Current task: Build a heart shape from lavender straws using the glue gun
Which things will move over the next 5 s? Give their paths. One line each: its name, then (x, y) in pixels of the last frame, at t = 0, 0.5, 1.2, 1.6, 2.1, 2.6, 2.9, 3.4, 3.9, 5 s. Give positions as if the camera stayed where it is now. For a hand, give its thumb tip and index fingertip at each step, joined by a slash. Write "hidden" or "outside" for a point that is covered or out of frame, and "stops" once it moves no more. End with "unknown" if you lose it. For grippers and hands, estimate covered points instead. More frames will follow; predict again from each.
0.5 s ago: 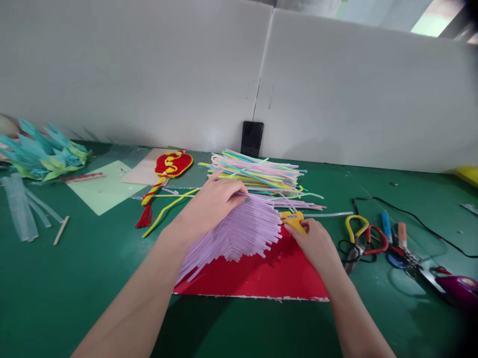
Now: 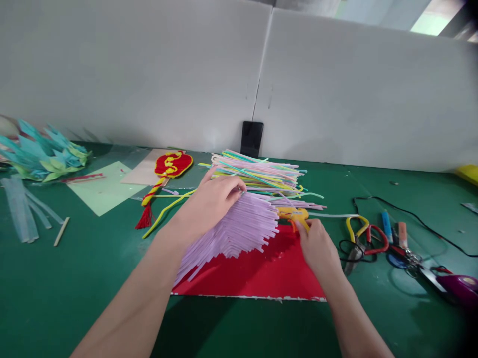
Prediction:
yellow glue gun: (297, 216) (310, 205) (304, 206) (305, 206) (306, 206) stops
left hand: (240, 192)/(245, 194) (244, 198)/(248, 197) (243, 204)/(250, 199) (245, 206)/(256, 203) (248, 206)/(256, 209) (248, 207)/(257, 207) (248, 205)/(258, 208) (249, 206)/(255, 207) (248, 206)/(254, 206) (245, 203)/(250, 205)
right hand: (298, 220)/(302, 224) (294, 218)/(315, 211) (292, 222)/(311, 210) (292, 222)/(311, 211) (294, 222)/(312, 210) (296, 223)/(312, 211) (297, 223)/(312, 212) stops

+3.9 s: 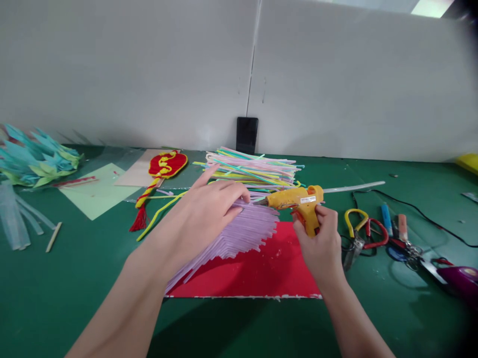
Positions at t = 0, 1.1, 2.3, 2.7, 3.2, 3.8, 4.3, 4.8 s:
lavender straw heart piece: (231, 231) (227, 229) (221, 226) (219, 226) (218, 227) (219, 226) (226, 235) (240, 247)
yellow glue gun: (302, 202) (304, 201) (309, 199) (310, 199) (312, 199) (309, 199) (290, 220) (288, 214)
left hand: (240, 205)/(247, 205) (237, 202)/(242, 204) (229, 198)/(235, 200) (227, 198)/(232, 199) (225, 195)/(232, 196) (226, 196)/(231, 198) (232, 205)/(237, 205) (250, 220)/(254, 225)
right hand: (296, 220)/(309, 210) (300, 219)/(310, 211) (302, 217)/(316, 210) (303, 217)/(316, 210) (304, 216)/(318, 210) (298, 215)/(314, 210) (292, 216)/(294, 219) (289, 224)/(281, 224)

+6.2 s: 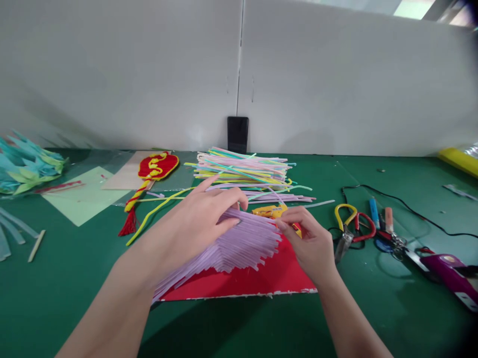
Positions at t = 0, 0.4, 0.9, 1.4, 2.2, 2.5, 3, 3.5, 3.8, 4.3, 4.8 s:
lavender straw heart piece: (227, 244) (225, 243) (225, 243) (224, 242) (219, 240) (214, 240) (216, 240) stops
left hand: (236, 216)/(242, 213) (234, 215)/(240, 212) (235, 214)/(240, 211) (234, 214)/(239, 212) (228, 211)/(236, 210) (227, 210)/(234, 208) (228, 210)/(234, 208) (234, 202)/(237, 211) stops

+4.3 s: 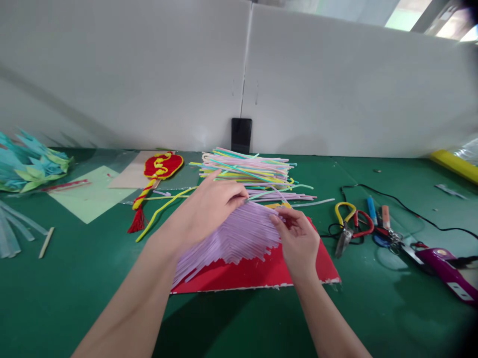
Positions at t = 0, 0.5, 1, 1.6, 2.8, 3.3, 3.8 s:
left hand: (246, 196)/(246, 205) (247, 196)/(247, 206) (243, 196)/(244, 202) (239, 193)/(239, 202) (243, 193)/(244, 198) (231, 201)/(229, 197) (230, 200)/(229, 197)

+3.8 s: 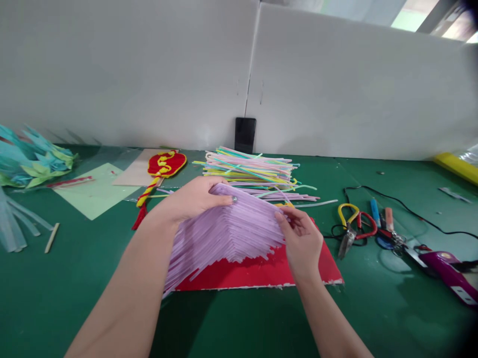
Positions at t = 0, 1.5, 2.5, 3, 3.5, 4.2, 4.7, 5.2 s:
lavender straw heart piece: (228, 228) (232, 228) (231, 228) (232, 229) (231, 229) (227, 225) (228, 232) (231, 238)
left hand: (235, 199)/(233, 196) (240, 198)/(237, 198) (242, 200)/(234, 200) (242, 199)/(235, 199) (235, 198)/(234, 190) (226, 181)/(226, 187) (234, 194)/(235, 194) (245, 199)/(243, 204)

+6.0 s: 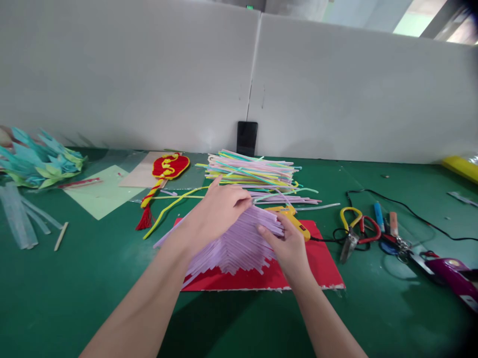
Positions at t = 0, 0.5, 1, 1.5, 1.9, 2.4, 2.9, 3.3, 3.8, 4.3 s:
lavender straw heart piece: (234, 243) (231, 244) (230, 244) (232, 244) (232, 233) (232, 235) stops
left hand: (249, 200)/(248, 214) (249, 201)/(253, 210) (249, 201)/(253, 209) (250, 199)/(247, 216) (240, 190)/(239, 194) (241, 199)/(242, 199) (243, 198)/(242, 198) (243, 198)/(241, 200) (244, 198)/(242, 203) (243, 201)/(242, 205)
right hand: (258, 226)/(261, 214) (261, 224)/(261, 225) (259, 227)/(260, 227) (262, 224)/(262, 224) (271, 217)/(272, 218) (266, 221)/(267, 217) (265, 223)/(269, 225) (265, 223)/(269, 225) stops

